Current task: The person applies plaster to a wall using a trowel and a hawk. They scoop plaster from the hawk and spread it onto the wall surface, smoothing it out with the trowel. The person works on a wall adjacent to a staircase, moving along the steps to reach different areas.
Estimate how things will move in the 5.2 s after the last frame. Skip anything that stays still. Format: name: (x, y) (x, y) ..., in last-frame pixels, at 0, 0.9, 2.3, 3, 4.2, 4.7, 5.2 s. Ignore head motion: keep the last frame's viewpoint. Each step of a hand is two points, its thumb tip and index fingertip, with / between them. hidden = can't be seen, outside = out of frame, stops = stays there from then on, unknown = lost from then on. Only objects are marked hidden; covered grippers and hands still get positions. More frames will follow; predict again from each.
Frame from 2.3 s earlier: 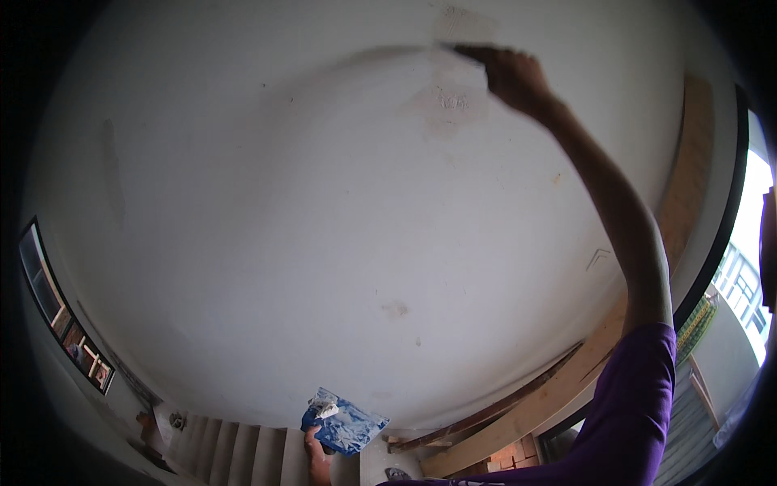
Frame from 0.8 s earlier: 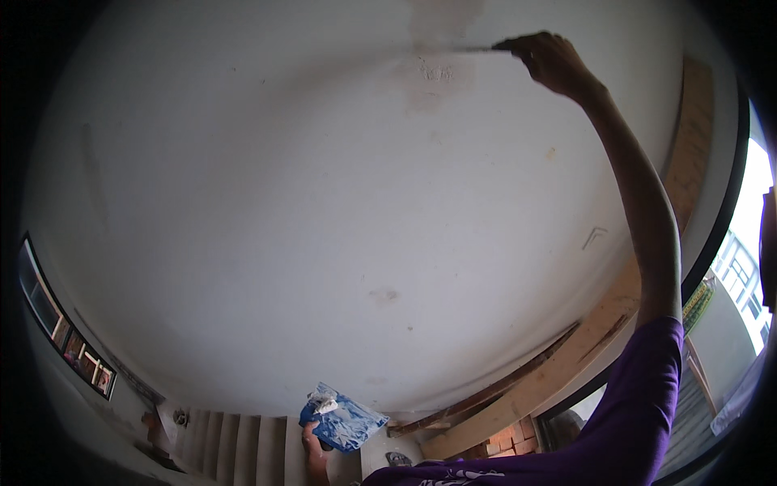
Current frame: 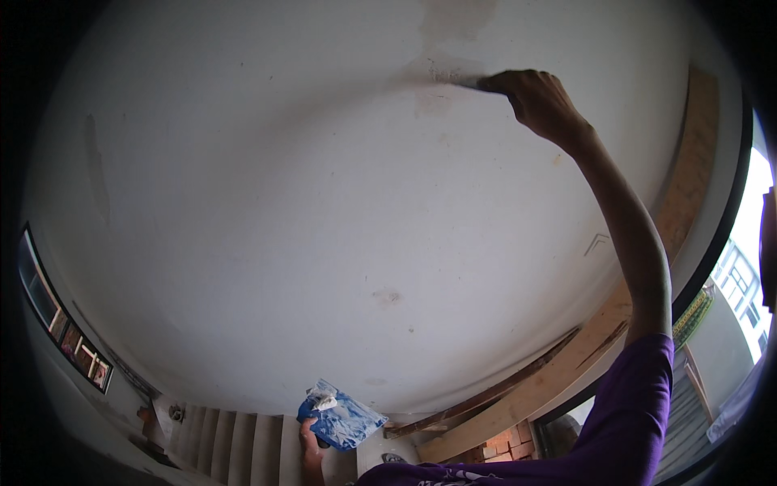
small blue plastic putty scraper: (469, 83) (438, 95) (427, 105) (444, 112) hidden (508, 247) (369, 395)
wide blue plaster-covered hawk: (341, 417) (343, 417) (343, 416) (340, 417) (337, 411) (339, 417) (326, 397)
right hand: (509, 86)/(483, 79) (474, 106)/(443, 100) (431, 146)/(413, 121) (463, 134)/(447, 120) (411, 39)/(388, 39) (529, 252)/(514, 246) (400, 409)/(380, 394)

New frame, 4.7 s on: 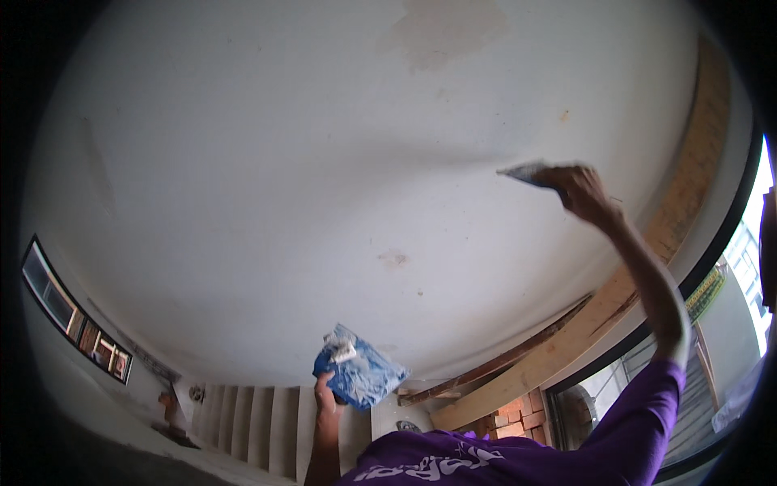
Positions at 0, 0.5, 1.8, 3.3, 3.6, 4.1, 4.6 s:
small blue plastic putty scraper: (529, 174) (391, 338) (444, 327) (464, 284) (433, 292) (420, 296) (439, 292)
wide blue plaster-covered hawk: (359, 368) (345, 346) (364, 376) (359, 391) stops
left hand: (332, 371)/(338, 352) (334, 360)/(334, 351) (339, 371)/(349, 366) (343, 380)/(352, 377) (345, 375)/(355, 373) stops
right hand: (551, 179)/(536, 172) (423, 353)/(402, 335) (465, 331)/(454, 325) (461, 301)/(466, 292) (439, 310)/(440, 298) (426, 316)/(424, 301) (440, 315)/(439, 298)

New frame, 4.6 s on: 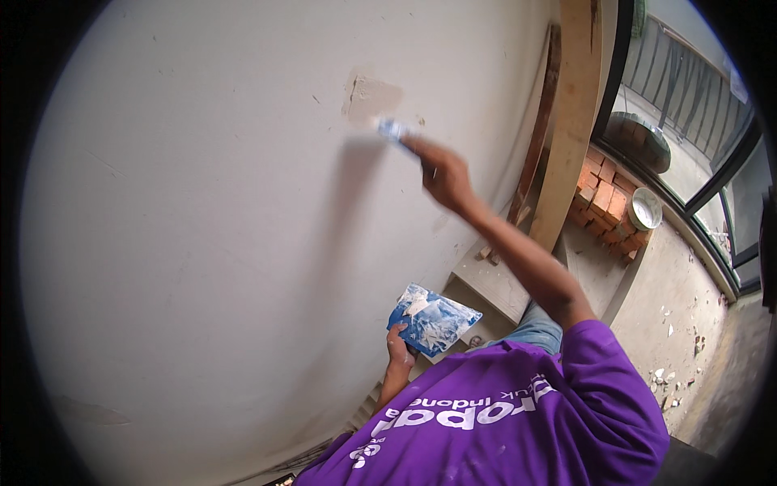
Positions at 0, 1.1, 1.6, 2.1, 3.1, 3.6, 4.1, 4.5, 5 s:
small blue plastic putty scraper: (395, 132) (381, 153) (343, 185) (385, 80) (420, 153) (355, 151) (345, 21) (422, 161) (368, 79)
right hand: (426, 158)/(402, 137) (409, 160)/(399, 143) (380, 206)/(355, 180) (414, 97)/(388, 87) (440, 160)/(418, 156) (373, 191)/(356, 161) (391, 32)/(362, 22) (435, 165)/(418, 160) (397, 100)/(378, 92)

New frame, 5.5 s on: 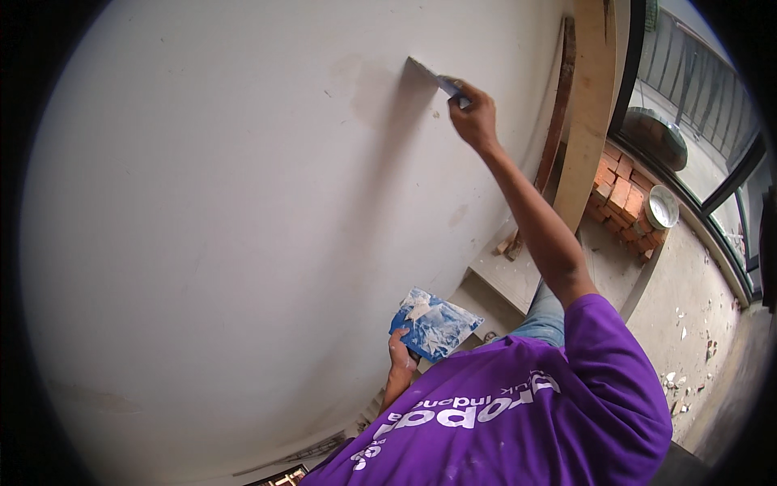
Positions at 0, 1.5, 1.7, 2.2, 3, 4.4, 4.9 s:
small blue plastic putty scraper: (437, 80) (424, 162) (362, 71) (441, 182) (428, 149) (366, 23) (405, 137)
right hand: (452, 107)/(445, 87) (446, 171)/(421, 161) (401, 96)/(366, 87) (460, 187)/(436, 182) (463, 163)/(439, 145) (413, 51)/(371, 37) (436, 146)/(404, 140)

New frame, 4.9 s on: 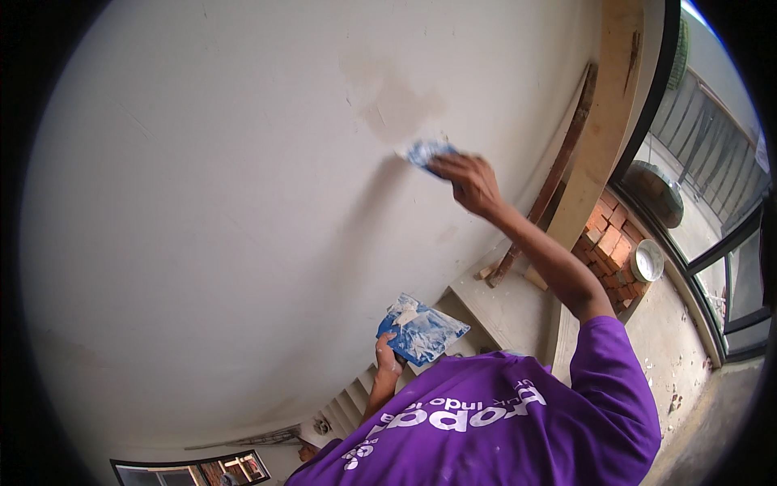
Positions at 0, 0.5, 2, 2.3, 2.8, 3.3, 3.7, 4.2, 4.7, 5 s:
small blue plastic putty scraper: (431, 157) (398, 161) (464, 266) (442, 282) (444, 283) (441, 287) (470, 269) (481, 264) (470, 271) (438, 301)
wide blue plaster-covered hawk: (420, 329) (423, 331) (401, 354) (399, 352) (386, 359) (391, 355) stops
left hand: (393, 333)/(401, 320) (397, 333)/(406, 320) (383, 341)/(392, 341) (383, 340)/(391, 340) (365, 347)/(372, 347) (375, 345)/(383, 346) unknown
right hand: (456, 170)/(430, 159) (422, 182)/(398, 170) (464, 276)/(463, 267) (449, 298)/(449, 285) (454, 300)/(455, 284) (444, 301)/(450, 284) (467, 288)/(471, 273) (477, 286)/(480, 271) (463, 283)/(467, 274) (441, 319)/(445, 304)

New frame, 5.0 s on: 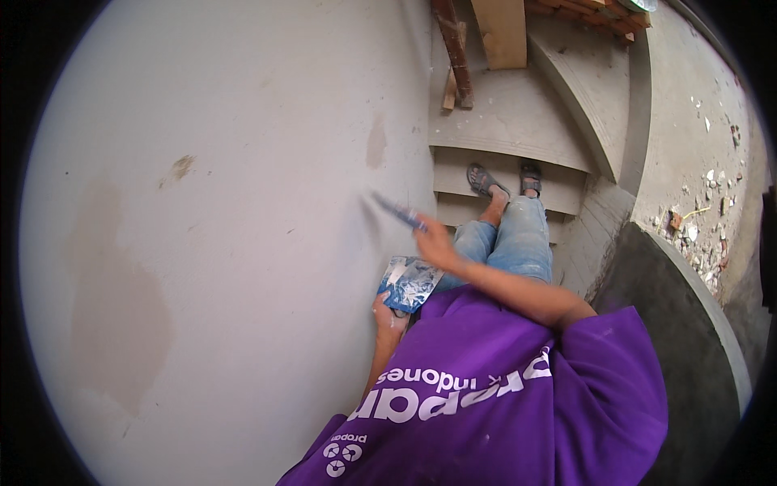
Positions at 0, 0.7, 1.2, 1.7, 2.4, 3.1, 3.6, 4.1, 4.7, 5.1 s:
small blue plastic putty scraper: (396, 211) (408, 170) (395, 204) (390, 202) (410, 168) (400, 191) (391, 208) (386, 198) (371, 211) (393, 125)
left hand: (389, 292)/(398, 278) (388, 293)/(396, 280) (388, 293)/(396, 282) (388, 295)/(395, 285) (389, 293)/(397, 282) (387, 296)/(394, 286) (385, 298)/(390, 290) (394, 304)/(399, 301) (411, 305)/(407, 302) (399, 297)/(401, 295)
right hand: (416, 226)/(406, 205) (427, 185)/(417, 168) (422, 209)/(407, 191) (414, 209)/(401, 192) (424, 188)/(417, 172) (419, 194)/(405, 177) (416, 208)/(401, 192) (407, 207)/(395, 194) (391, 217)/(379, 206) (405, 139)/(400, 131)

